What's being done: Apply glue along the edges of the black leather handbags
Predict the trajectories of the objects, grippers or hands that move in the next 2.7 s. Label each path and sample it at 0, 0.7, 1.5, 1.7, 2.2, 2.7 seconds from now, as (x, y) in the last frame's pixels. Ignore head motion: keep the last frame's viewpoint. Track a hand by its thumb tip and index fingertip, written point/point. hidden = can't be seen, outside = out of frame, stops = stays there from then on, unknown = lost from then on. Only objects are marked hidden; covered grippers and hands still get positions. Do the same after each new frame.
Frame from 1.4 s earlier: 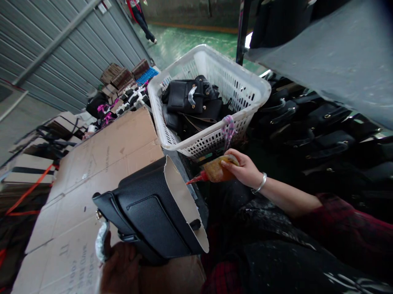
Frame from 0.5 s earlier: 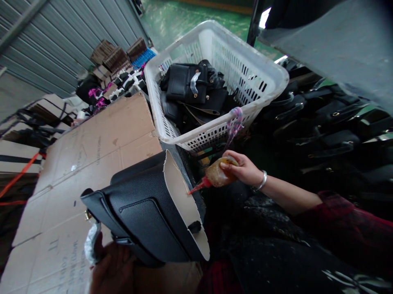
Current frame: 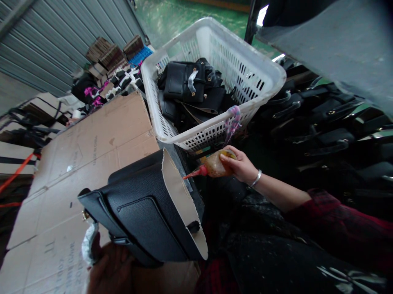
glue squeeze bottle with red nozzle: (215, 164) (220, 178) (220, 182) (226, 190) (225, 185) (225, 186)
right hand: (220, 156)/(223, 156) (220, 169)/(223, 169) (221, 173)/(223, 173) (227, 181)/(228, 181) (228, 178)/(230, 176) (229, 181)/(231, 179)

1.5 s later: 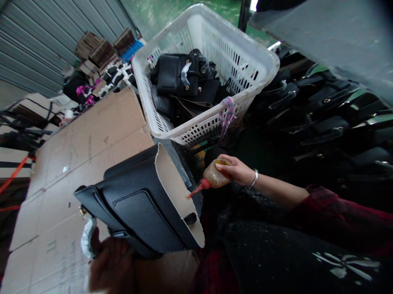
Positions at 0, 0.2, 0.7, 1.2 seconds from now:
glue squeeze bottle with red nozzle: (216, 175) (221, 182) stops
right hand: (216, 166)/(219, 166) (222, 174)/(224, 173) (223, 170)/(226, 169) (224, 173)/(226, 172)

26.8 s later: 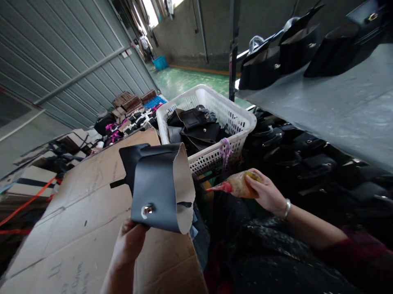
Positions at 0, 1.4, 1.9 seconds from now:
glue squeeze bottle with red nozzle: (239, 185) (225, 182) (227, 184)
right hand: (246, 178)/(247, 177) (229, 176)/(233, 177) (229, 177)/(232, 179)

